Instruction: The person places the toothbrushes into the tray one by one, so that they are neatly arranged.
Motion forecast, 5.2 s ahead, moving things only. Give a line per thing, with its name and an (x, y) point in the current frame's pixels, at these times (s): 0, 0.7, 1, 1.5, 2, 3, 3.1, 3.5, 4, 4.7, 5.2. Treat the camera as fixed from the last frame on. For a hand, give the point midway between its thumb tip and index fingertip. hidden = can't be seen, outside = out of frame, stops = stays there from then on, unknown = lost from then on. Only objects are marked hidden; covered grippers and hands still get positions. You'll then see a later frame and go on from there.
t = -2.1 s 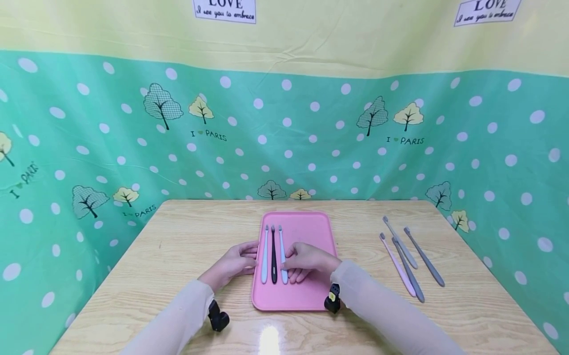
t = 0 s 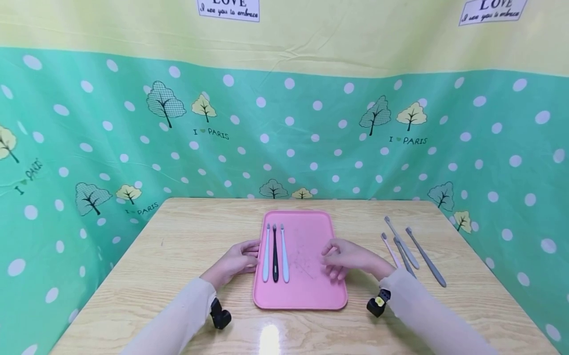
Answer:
pink toothbrush: (395, 260) (395, 260) (395, 260) (395, 260) (400, 265) (392, 263) (392, 263) (389, 258) (382, 251) (358, 246) (340, 245)
right hand: (321, 260) (354, 263) (370, 264) (397, 266) (403, 272) (395, 277) (394, 277) (392, 273) (384, 265) (360, 262) (342, 260)

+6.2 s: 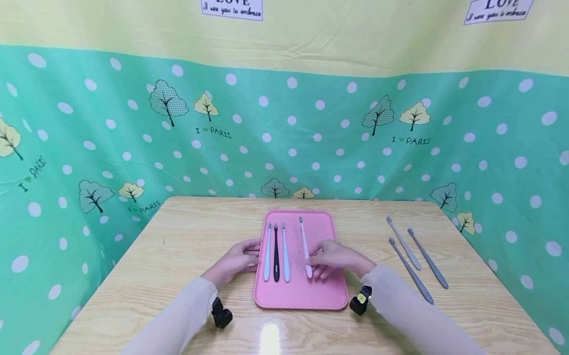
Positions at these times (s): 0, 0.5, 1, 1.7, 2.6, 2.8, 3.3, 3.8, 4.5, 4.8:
right hand: (305, 262) (296, 268) (294, 266) (293, 265) (294, 264) (295, 263) (302, 262) (321, 261) (357, 257) (375, 258)

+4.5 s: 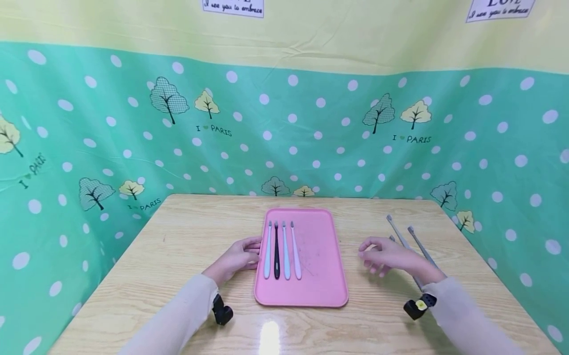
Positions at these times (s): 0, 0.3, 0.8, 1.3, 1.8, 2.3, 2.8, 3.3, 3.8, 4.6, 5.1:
dark gray toothbrush: (416, 280) (416, 280) (416, 280) (416, 280) (413, 273) (411, 271) (409, 272) (408, 272) (409, 271) (401, 263) (391, 258)
right hand: (357, 255) (375, 256) (395, 260) (413, 269) (418, 277) (419, 281) (417, 283) (416, 286) (415, 286) (405, 277) (391, 273)

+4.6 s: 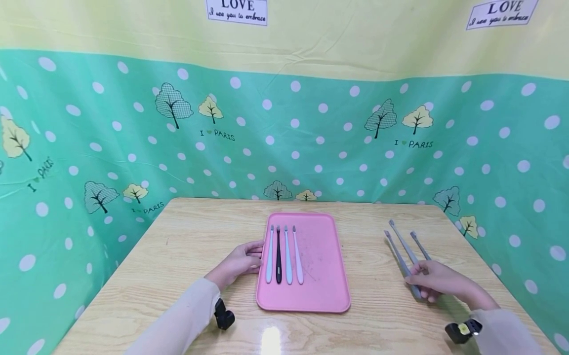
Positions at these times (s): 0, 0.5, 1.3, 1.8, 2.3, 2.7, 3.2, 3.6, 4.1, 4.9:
dark gray toothbrush: (403, 265) (391, 261) (369, 254) (354, 253) (338, 252) (327, 253) (315, 254) (310, 254) stops
right hand: (408, 282) (394, 277) (371, 270) (356, 269) (338, 267) (327, 267) (313, 269) (309, 270) stops

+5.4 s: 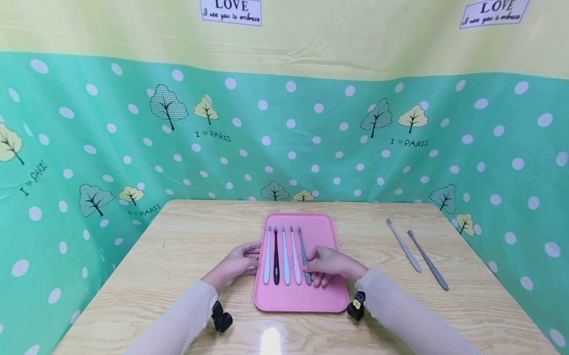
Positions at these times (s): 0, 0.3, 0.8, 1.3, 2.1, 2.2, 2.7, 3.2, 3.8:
right hand: (303, 269) (303, 268) (304, 268) (311, 260) (355, 251) (361, 251) (391, 252) (407, 252) (412, 255)

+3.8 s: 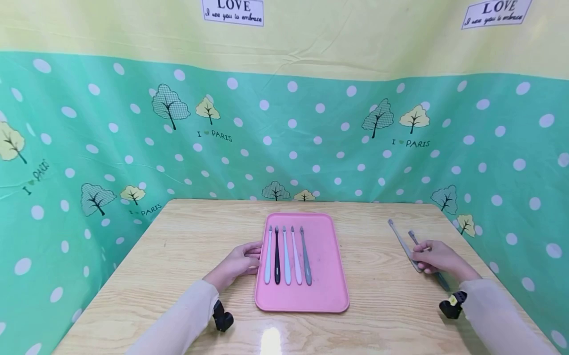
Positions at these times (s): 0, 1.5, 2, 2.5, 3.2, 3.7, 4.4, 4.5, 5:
light gray toothbrush: (405, 246) (401, 247) (403, 247) (392, 244) (371, 244) (353, 248) (333, 251) (331, 252) (322, 255)
right hand: (413, 255) (407, 261) (407, 263) (396, 259) (372, 260) (355, 262) (335, 265) (332, 266) (322, 268)

